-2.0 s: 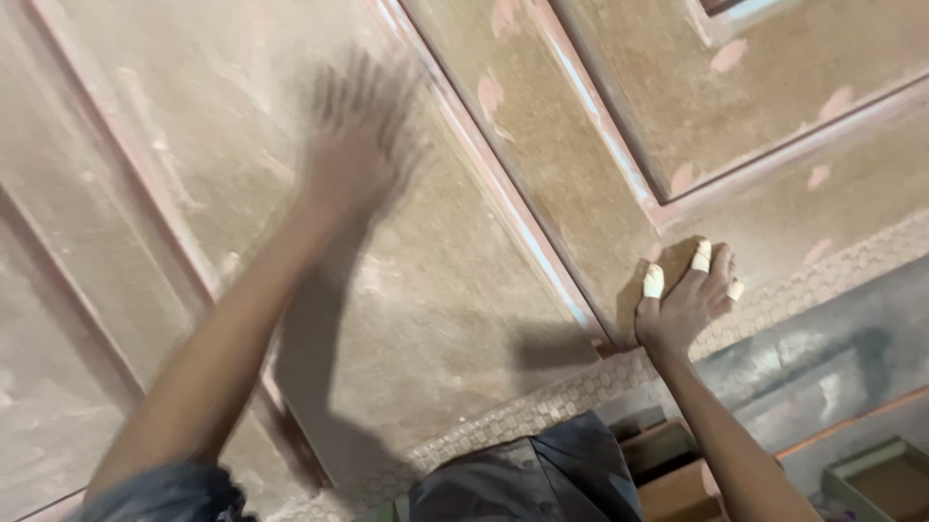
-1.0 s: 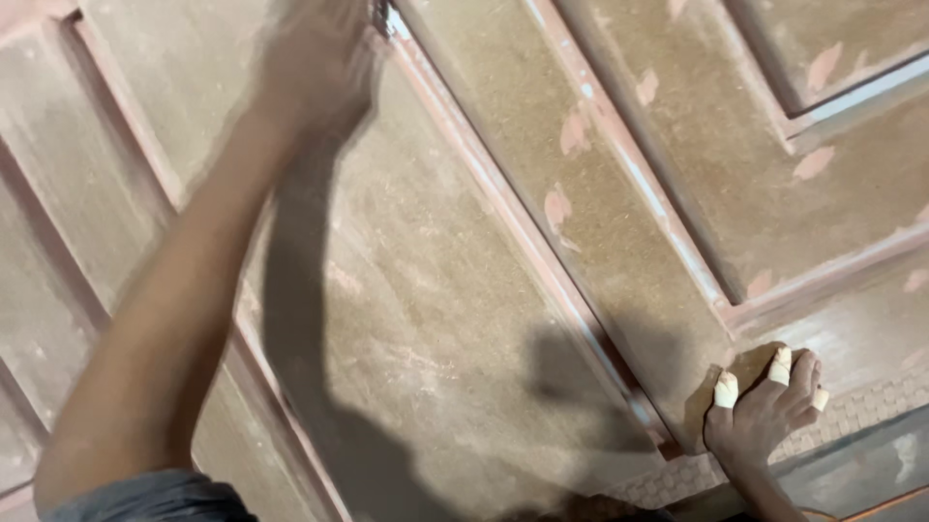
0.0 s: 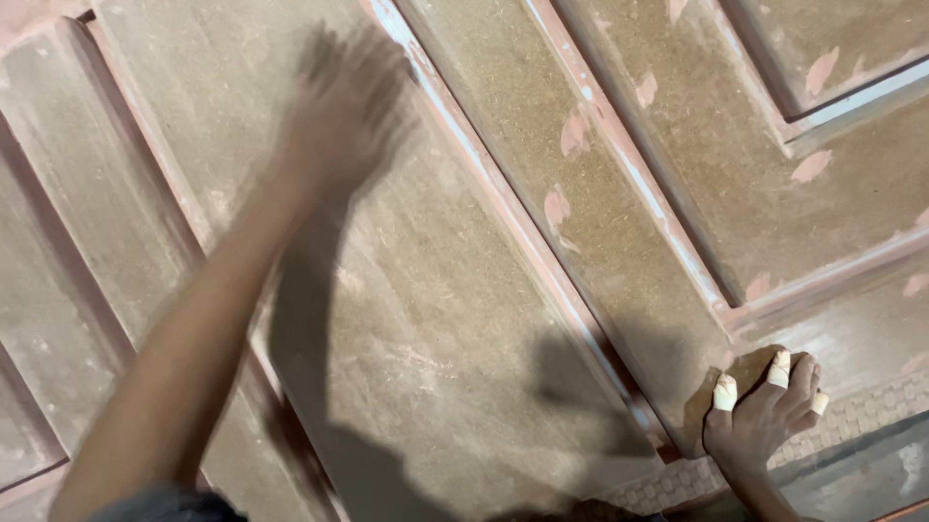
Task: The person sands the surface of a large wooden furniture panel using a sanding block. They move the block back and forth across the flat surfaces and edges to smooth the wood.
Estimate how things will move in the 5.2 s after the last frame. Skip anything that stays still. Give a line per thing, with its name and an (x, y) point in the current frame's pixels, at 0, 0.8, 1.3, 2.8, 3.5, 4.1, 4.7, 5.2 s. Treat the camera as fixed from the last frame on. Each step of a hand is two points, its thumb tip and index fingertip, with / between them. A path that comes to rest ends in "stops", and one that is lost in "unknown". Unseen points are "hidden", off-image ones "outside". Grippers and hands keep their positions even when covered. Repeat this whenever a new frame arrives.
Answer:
gray sandpaper pad: hidden hidden hidden hidden (528, 470) (730, 429) hidden hidden
left hand: (419, 124)/(413, 66) (367, 50)/(354, 32) (351, 51)/outside (395, 462)/(356, 444) (515, 482)/(494, 469) (711, 438)/(685, 401) (438, 85)/(338, 61) (440, 64)/(339, 45)
right hand: (727, 378)/(785, 354) (730, 368)/(789, 342) (744, 349)/(803, 326) (652, 307)/(716, 290) (796, 392)/(793, 359) (761, 447)/(744, 410) (460, 40)/outside (518, 107)/outside

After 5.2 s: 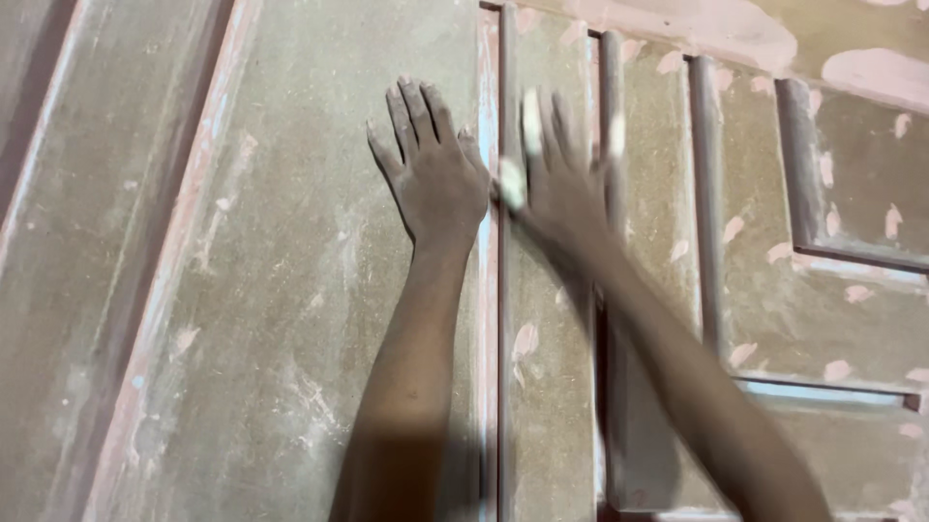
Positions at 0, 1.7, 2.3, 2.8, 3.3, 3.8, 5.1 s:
left hand: (464, 137)/(422, 84) (440, 142)/(405, 102) (443, 147)/(416, 113) (455, 142)/(414, 98) (460, 148)/(418, 104) (458, 145)/(419, 100) (454, 137)/(410, 92)
right hand: (492, 186)/(531, 115) (495, 119)/(520, 103) (520, 124)/(541, 138) (524, 123)/(553, 68) (521, 95)/(544, 56) (524, 104)/(558, 52) (502, 94)/(516, 91)

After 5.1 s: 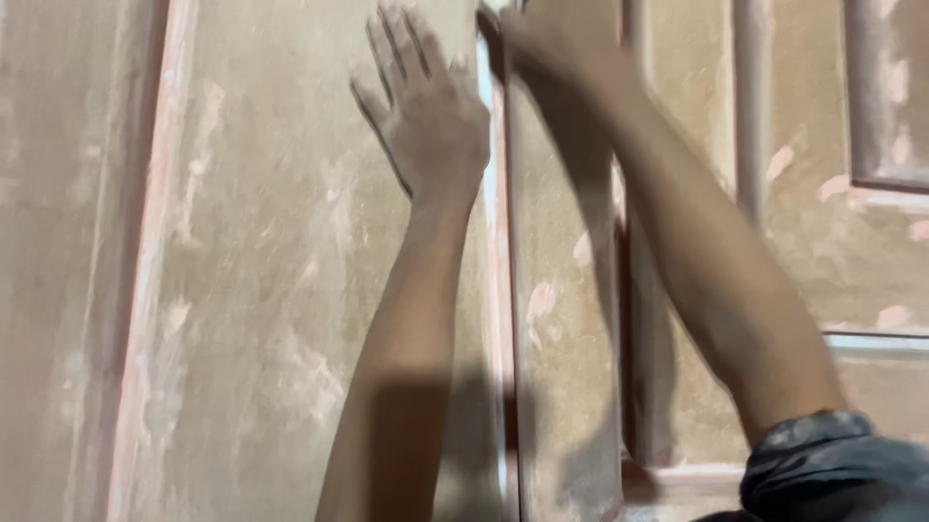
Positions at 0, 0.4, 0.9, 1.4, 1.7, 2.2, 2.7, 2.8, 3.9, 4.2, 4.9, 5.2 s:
left hand: (455, 73)/(403, 16) (457, 73)/(409, 13) (455, 73)/(409, 7) (476, 49)/outside (484, 51)/outside (499, 35)/outside (494, 23)/outside (494, 19)/outside (495, 15)/outside (487, 21)/outside (486, 27)/outside (485, 29)/outside

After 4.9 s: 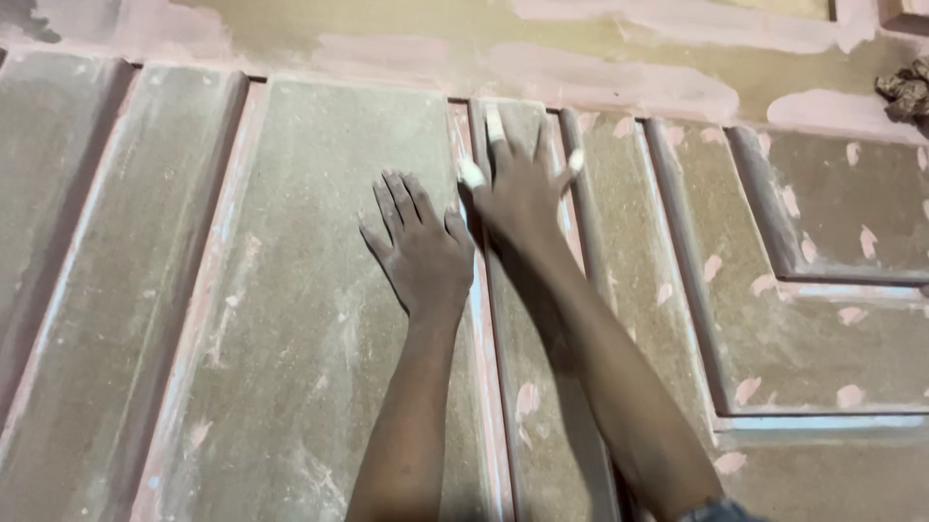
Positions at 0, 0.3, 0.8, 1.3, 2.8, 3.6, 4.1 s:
gray sandpaper pad: (523, 138) (528, 123) (525, 127) (521, 130) (525, 109) (544, 251) (557, 350)
left hand: (452, 216)/(404, 175) (452, 217)/(404, 176) (451, 217)/(402, 177) (449, 214)/(402, 178) (447, 213)/(402, 173) (441, 216)/(396, 180) (430, 229)/(382, 196)
right hand: (475, 175)/(498, 134) (474, 161)/(498, 118) (480, 173)/(493, 134) (474, 162)/(496, 115) (493, 157)/(502, 129) (475, 299)/(478, 249) (517, 369)/(536, 304)

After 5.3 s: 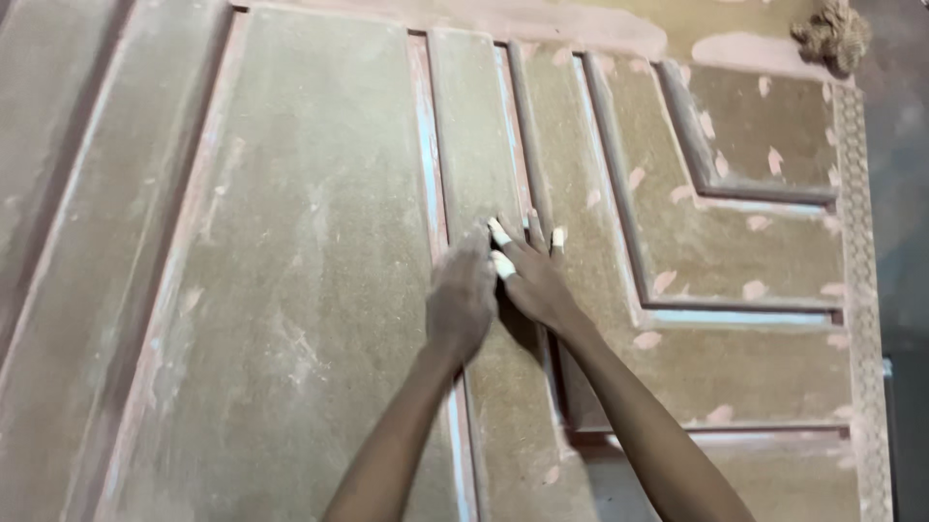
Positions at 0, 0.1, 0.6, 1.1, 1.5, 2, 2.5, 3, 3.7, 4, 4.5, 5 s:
gray sandpaper pad: (493, 244) (492, 242) (495, 277) (497, 225) (496, 235) (504, 274) (524, 287) (514, 271) (500, 248) (495, 239) (501, 285) (494, 260)
left hand: (485, 267)/(479, 235) (509, 292)/(500, 258) (535, 287)/(506, 248) (528, 267)/(506, 227) (537, 271)/(508, 235) (541, 294)/(519, 257) (565, 291)/(537, 250) (517, 266)/(481, 234) (528, 269)/(495, 236) (525, 261)/(494, 231) (535, 284)/(504, 248) (533, 268)/(497, 236)
right hand: (498, 253)/(500, 215) (534, 249)/(530, 214) (567, 230)/(584, 195) (566, 232)/(583, 196) (567, 234)/(583, 197) (565, 226)/(583, 190) (565, 228)/(582, 192) (566, 227)/(582, 192) (562, 236)/(577, 198) (563, 239)/(576, 202) (567, 238)/(581, 196) (559, 251)/(570, 207)

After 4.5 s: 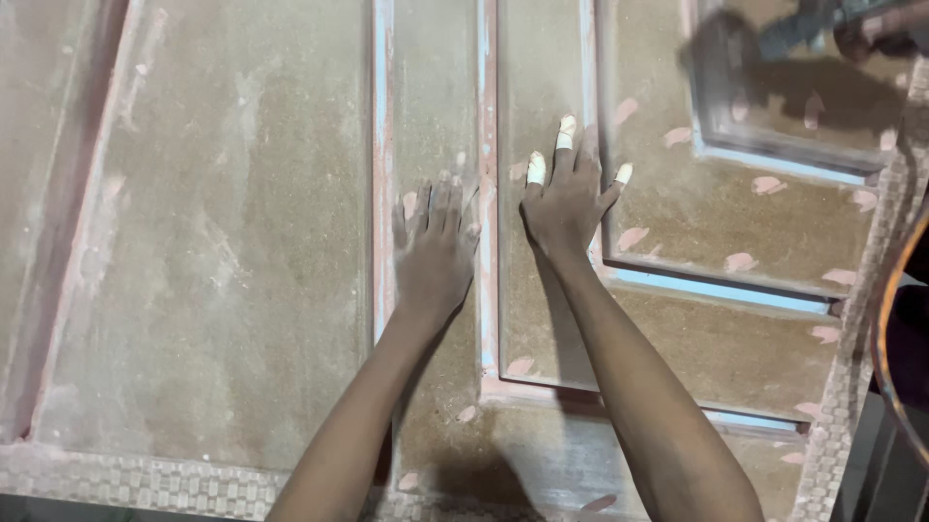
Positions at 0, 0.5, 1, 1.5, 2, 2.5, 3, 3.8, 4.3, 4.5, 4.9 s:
gray sandpaper pad: (440, 207) (442, 175) (442, 161) (442, 148) hidden hidden hidden hidden hidden hidden hidden
left hand: (478, 218)/(457, 164) (484, 197)/(454, 147) (480, 207)/(445, 160) (482, 194)/(450, 148) (478, 233)/(450, 183) (439, 270)/(401, 219) (431, 240)/(394, 189) (437, 240)/(406, 191) (442, 206)/(410, 161) (439, 280)/(417, 231) (444, 257)/(414, 209)
right hand: (537, 173)/(572, 126) (523, 185)/(555, 135) (505, 188)/(515, 148) (505, 192)/(518, 150) (503, 184)/(517, 143) (505, 181)/(518, 140) (504, 176)/(517, 138) (500, 163)/(517, 120) stops

